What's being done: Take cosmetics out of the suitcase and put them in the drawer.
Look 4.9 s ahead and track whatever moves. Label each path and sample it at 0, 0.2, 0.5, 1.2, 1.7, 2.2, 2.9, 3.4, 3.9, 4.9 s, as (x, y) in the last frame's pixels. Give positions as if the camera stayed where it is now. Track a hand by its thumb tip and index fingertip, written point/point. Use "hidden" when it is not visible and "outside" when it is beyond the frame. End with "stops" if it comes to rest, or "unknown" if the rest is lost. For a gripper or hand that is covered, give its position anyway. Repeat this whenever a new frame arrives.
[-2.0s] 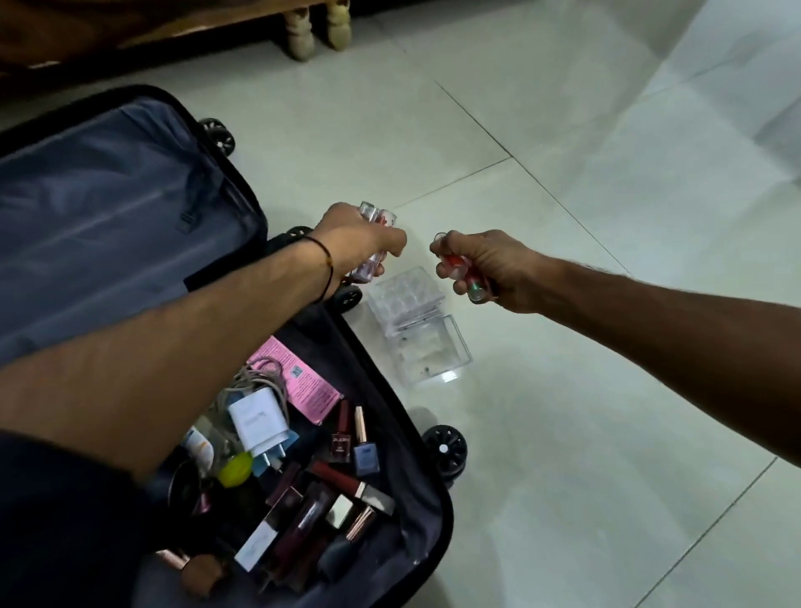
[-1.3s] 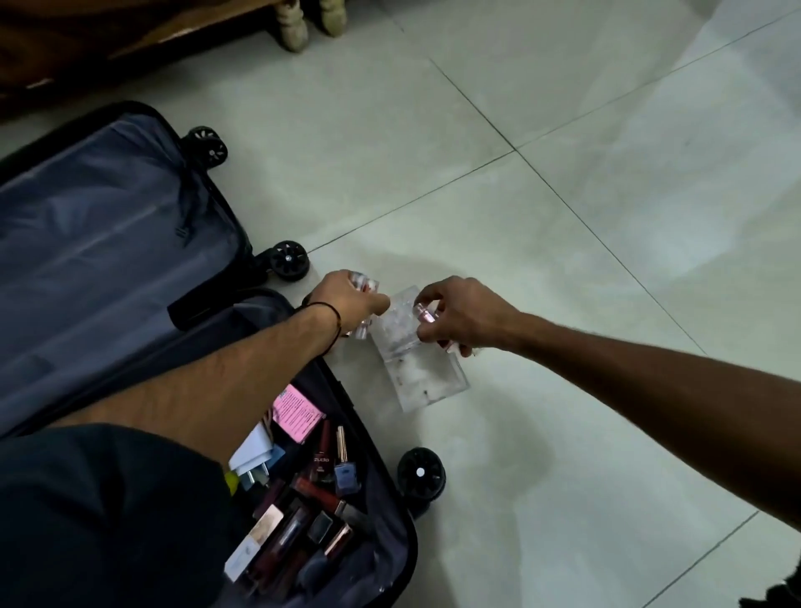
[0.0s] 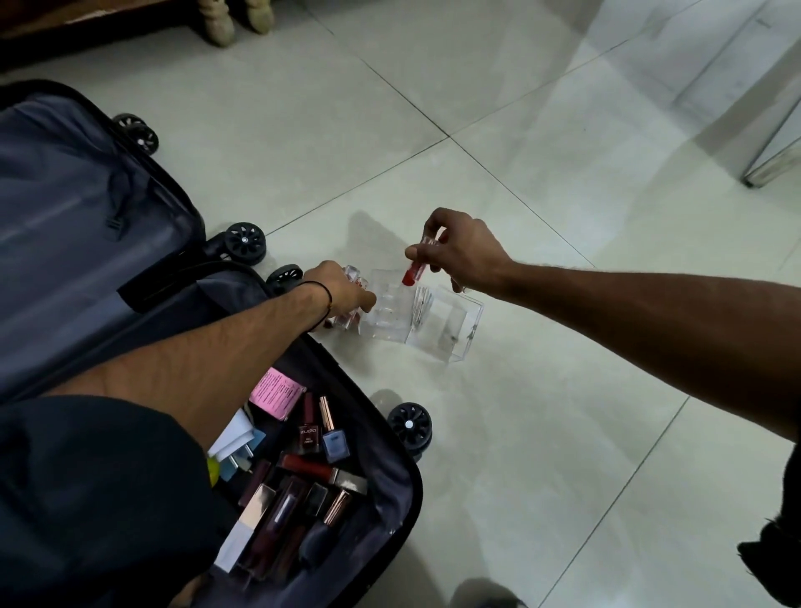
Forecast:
bunch of clear-cased lipsticks: (350, 296) (350, 296) (352, 297) (353, 261) (349, 273) (360, 267) (349, 255) (351, 258) (341, 276) (361, 296)
red lipstick in clear case: (417, 266) (413, 256) (412, 262) (397, 235) (404, 259) (406, 246) (403, 241) (402, 250) (422, 247) (423, 284)
left hand: (378, 306)/(354, 299) (381, 310)/(356, 302) (381, 312)/(361, 301) (391, 257)/(389, 255) (374, 279)/(365, 266) (395, 272)/(390, 260) (379, 260)/(376, 238) (385, 262)/(381, 239) (363, 293)/(364, 276) (382, 316)/(387, 288)
right hand: (409, 249)/(431, 245) (398, 248)/(421, 238) (397, 254)/(422, 242) (414, 231)/(415, 231) (410, 244)/(424, 252) (418, 235)/(416, 238) (423, 254)/(422, 228) (408, 257)/(411, 241) (416, 262)/(427, 252) (416, 301)/(424, 285)

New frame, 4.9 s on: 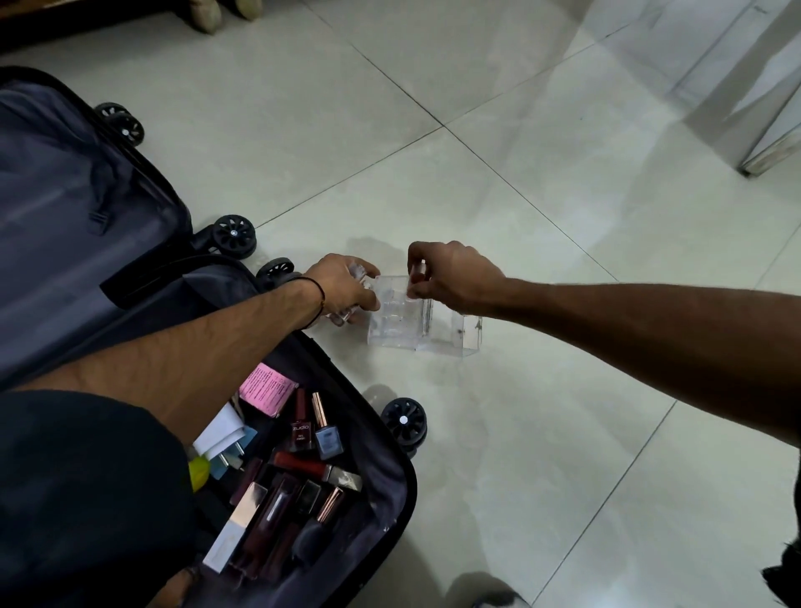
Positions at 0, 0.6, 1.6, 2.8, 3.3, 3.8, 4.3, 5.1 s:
bunch of clear-cased lipsticks: (354, 290) (355, 286) (357, 273) (356, 292) (361, 294) (359, 295) (359, 285) (364, 299)
clear-cased lipstick with green sticker: hidden hidden (413, 253) (429, 267) (426, 286) (423, 297) stops
coral lipstick in clear case: hidden hidden hidden hidden hidden (477, 272) (434, 271) (433, 292)
left hand: (375, 310)/(381, 282) (382, 301)/(382, 276) (401, 264)/(393, 264) (376, 310)/(371, 280) (381, 319)/(378, 287) (380, 316)/(375, 290) (387, 301)/(379, 277) (379, 321)/(378, 295)
right hand: (410, 294)/(418, 278) (415, 267)/(420, 270) (410, 235)/(419, 241) (411, 275)/(436, 258) (415, 278)/(434, 274) (466, 244)/(469, 255) (446, 265)/(446, 243) (440, 286)/(443, 279)

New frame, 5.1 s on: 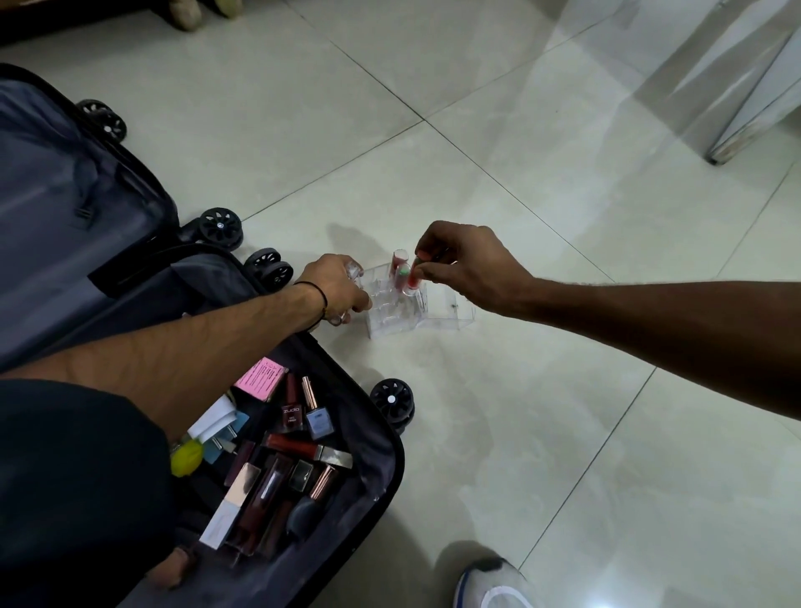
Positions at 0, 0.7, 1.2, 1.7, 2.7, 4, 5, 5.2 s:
bunch of clear-cased lipsticks: (350, 286) (352, 287) (357, 263) (348, 262) (341, 262) (355, 280) (364, 283) (366, 284)
clear-cased lipstick with pink label: hidden hidden hidden (391, 250) (413, 242) (420, 296) (428, 298) (427, 296)
left hand: (365, 307)/(363, 282) (371, 305)/(364, 285) (405, 269)/(379, 235) (396, 273)/(384, 255) (372, 285)/(375, 262) (359, 307)/(374, 289) (366, 311)/(377, 296) (369, 307)/(376, 297)
right hand: (422, 269)/(425, 263) (398, 305)/(425, 287) (389, 240)/(396, 257) (412, 236)/(407, 239) (441, 250)/(431, 231) (425, 295)/(419, 280) (433, 280)/(422, 280) (438, 283)/(428, 276)

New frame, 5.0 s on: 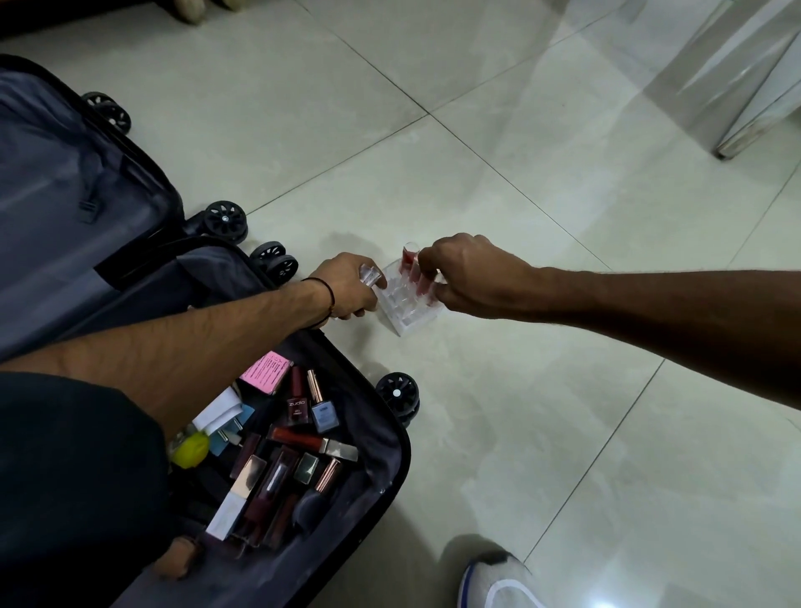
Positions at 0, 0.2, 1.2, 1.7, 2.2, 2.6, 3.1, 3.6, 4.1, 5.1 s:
left hand: (371, 305)/(382, 290) (375, 301)/(382, 291) (381, 301)/(375, 296) (379, 303)/(375, 296) (380, 303)/(376, 294) (379, 305)/(378, 295) (373, 308)/(376, 298) (373, 306)/(378, 294) (375, 291)/(376, 289) (358, 287)/(363, 281)
right hand: (439, 273)/(428, 274) (444, 277)/(434, 269) (440, 287)/(433, 276) (445, 282)/(435, 276) (447, 283)/(430, 278) (448, 286)/(433, 280) (437, 289)/(454, 276) (435, 283)/(444, 297) (439, 249)/(460, 271) (402, 229)/(407, 229)

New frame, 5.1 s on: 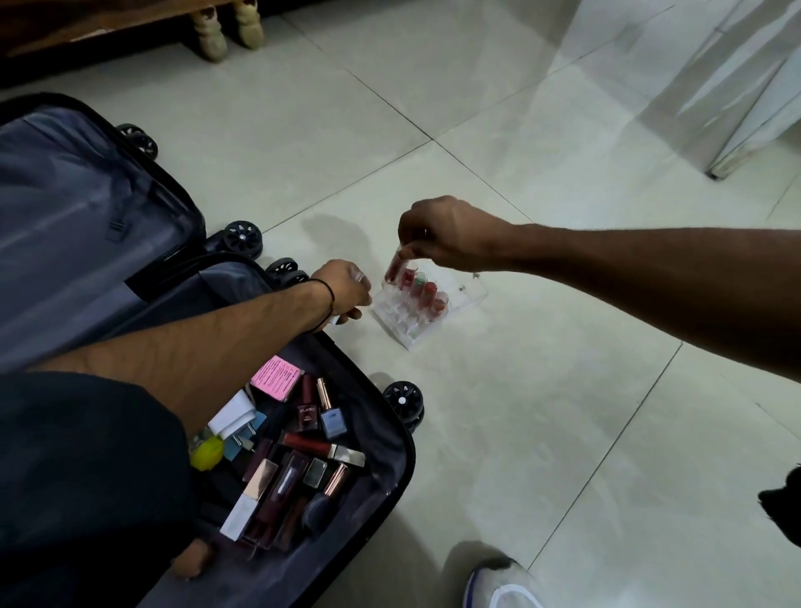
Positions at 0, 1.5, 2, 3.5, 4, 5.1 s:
clear plastic lipstick organizer: (423, 305) (423, 305) (420, 308) (440, 287) stops
brownish lipstick in clear case: (396, 266) (402, 290) stops
dark lipstick in clear case: (355, 277) (389, 266) (412, 290) (408, 306) stops
white and gold rectangular lip gloss: (249, 499) (249, 499) (249, 499) (249, 499) (262, 511) (260, 520)
brown nail polish with rose-gold cap: (190, 558) (190, 558) (190, 558) (190, 558) hidden (136, 590)
left hand: (366, 300)/(371, 294) (377, 316)/(370, 296) (372, 324)/(381, 302) (245, 468)/(263, 467) (209, 575)/(231, 532) (224, 598)/(227, 586)
right hand: (406, 246)/(411, 246) (392, 245)/(406, 249) (419, 279)/(425, 273) (281, 447)/(288, 445) (273, 512)/(259, 491) (287, 471)/(285, 466)

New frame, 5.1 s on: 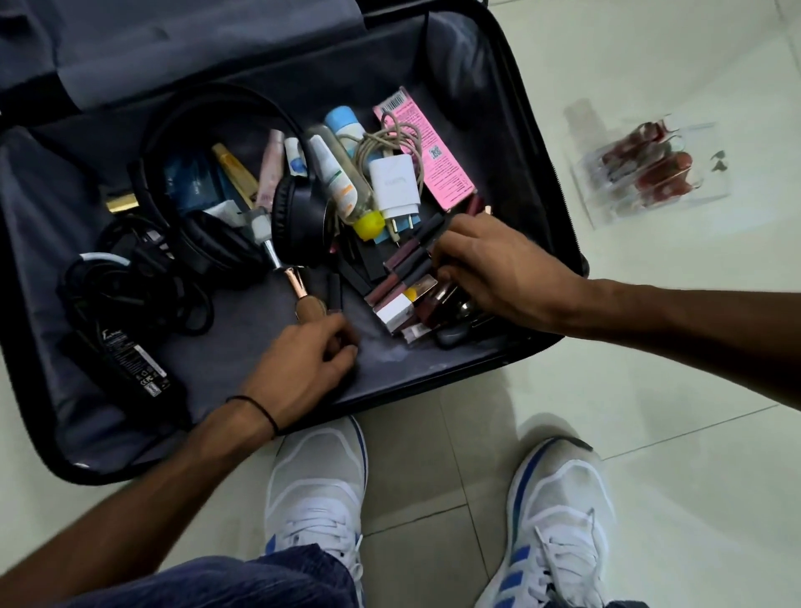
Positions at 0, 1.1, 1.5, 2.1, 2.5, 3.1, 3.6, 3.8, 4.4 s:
white and gold rectangular lip gloss: (404, 303) (384, 311) (376, 314) (396, 300) (409, 291) hidden hidden hidden hidden
brown nail polish with rose-gold cap: (305, 302) (293, 316) (268, 331) (281, 343) (235, 333) stops
slim dark lip gloss with black cap: (334, 301) (305, 333) stops
black over-ear headphones: (232, 188) (232, 188) (232, 188) (232, 188) (232, 188) (231, 195) (265, 252) (251, 251) (278, 250)
left hand: (353, 348)/(356, 340) (330, 324)/(306, 278) (312, 341)/(288, 316) (248, 314)/(237, 298) (235, 321)/(179, 275) (217, 262)/(187, 256) (317, 330)/(281, 313) (171, 263)/(169, 257) (202, 248)/(213, 240)
right hand: (444, 274)/(441, 270) (351, 291)/(316, 271) (372, 298)/(369, 284) (340, 335)/(310, 310) (308, 325)/(276, 277) (345, 320)/(325, 298) (348, 314)/(320, 293) (349, 308)/(319, 287) (335, 302)/(319, 288)

